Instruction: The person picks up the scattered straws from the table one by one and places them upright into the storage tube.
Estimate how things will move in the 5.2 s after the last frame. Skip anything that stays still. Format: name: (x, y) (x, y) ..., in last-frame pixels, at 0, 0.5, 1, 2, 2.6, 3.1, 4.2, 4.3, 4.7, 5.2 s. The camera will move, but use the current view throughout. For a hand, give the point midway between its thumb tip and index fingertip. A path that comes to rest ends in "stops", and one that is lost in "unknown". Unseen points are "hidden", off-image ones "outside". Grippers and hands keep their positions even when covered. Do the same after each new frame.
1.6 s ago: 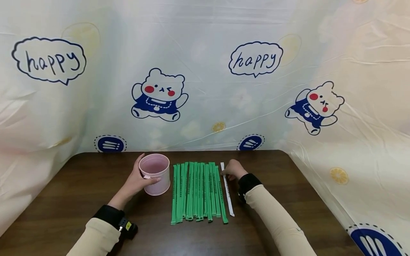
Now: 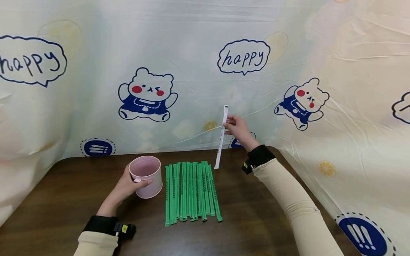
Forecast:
white wrapped straw: (222, 137) (196, 124) (165, 129) (151, 155) stops
green wrapped straw: (215, 193) (215, 193) (215, 193) (215, 193) (215, 193) (215, 193) (215, 193) (215, 193) (225, 196) (221, 194)
right hand: (218, 121) (194, 108) (160, 114) (145, 148) (146, 148) (157, 146) (207, 170) (206, 173) stops

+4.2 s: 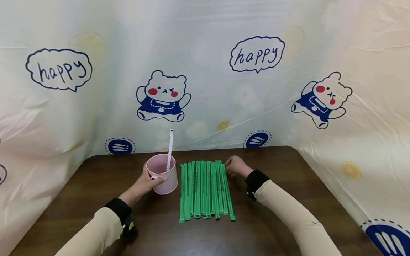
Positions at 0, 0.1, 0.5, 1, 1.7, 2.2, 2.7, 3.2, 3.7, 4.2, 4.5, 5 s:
green wrapped straw: (228, 192) (228, 192) (229, 191) (229, 190) (237, 187) (239, 170) (221, 141) (189, 122) (165, 140) (170, 148) stops
right hand: (220, 169) (220, 172) (222, 172) (219, 172) (225, 167) (230, 149) (219, 122) (187, 101) (160, 119) (164, 134) (168, 138) (172, 137)

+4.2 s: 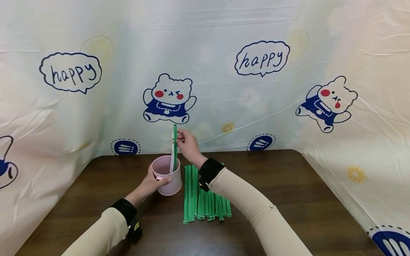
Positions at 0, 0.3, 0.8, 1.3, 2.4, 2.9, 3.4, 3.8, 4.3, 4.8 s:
green wrapped straw: (228, 203) (228, 203) (228, 203) (228, 203) (226, 188) (230, 189) (233, 180) (230, 158) (223, 134) (198, 124)
right hand: (170, 135) (173, 139) (177, 139) (203, 141) (217, 172) (218, 170) (223, 161) (224, 136) (221, 114) (199, 104)

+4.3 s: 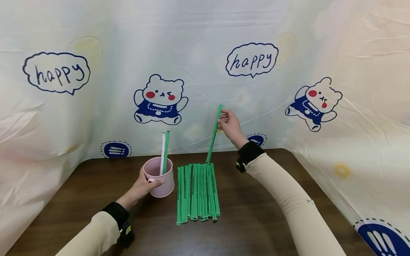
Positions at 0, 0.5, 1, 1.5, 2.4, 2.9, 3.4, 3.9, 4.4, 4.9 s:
green wrapped straw: (215, 134) (190, 125) (170, 144) (168, 153) stops
green wrapped straw: (215, 190) (215, 190) (215, 190) (215, 190) (215, 190) (215, 190) (212, 188) (214, 187) (220, 184) (218, 163)
right hand: (213, 115) (191, 105) (168, 126) (164, 142) (171, 143) (202, 160) (207, 173) (208, 172) (210, 169) (214, 143)

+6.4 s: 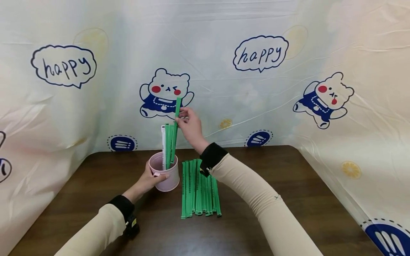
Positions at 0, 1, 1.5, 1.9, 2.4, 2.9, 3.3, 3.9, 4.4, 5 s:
green wrapped straw: (176, 131) (173, 147) stops
green wrapped straw: (217, 191) (217, 191) (217, 191) (217, 191) (217, 191) (217, 187) (219, 187) (220, 176) (216, 154) (192, 112)
right hand: (171, 113) (168, 139) (182, 133) (201, 145) (210, 167) (212, 167) (209, 169) (213, 153) (211, 128) (188, 92)

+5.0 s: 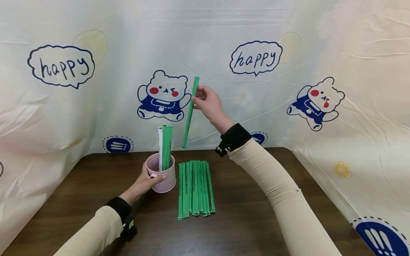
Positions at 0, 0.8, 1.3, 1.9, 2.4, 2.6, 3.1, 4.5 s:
green wrapped straw: (190, 112) (173, 135) (173, 144) (171, 148) stops
green wrapped straw: (210, 188) (210, 188) (210, 188) (210, 188) (210, 188) (210, 188) (210, 188) (217, 180)
right hand: (186, 94) (166, 123) (167, 135) (165, 143) (190, 142) (198, 147) (203, 166) (207, 161)

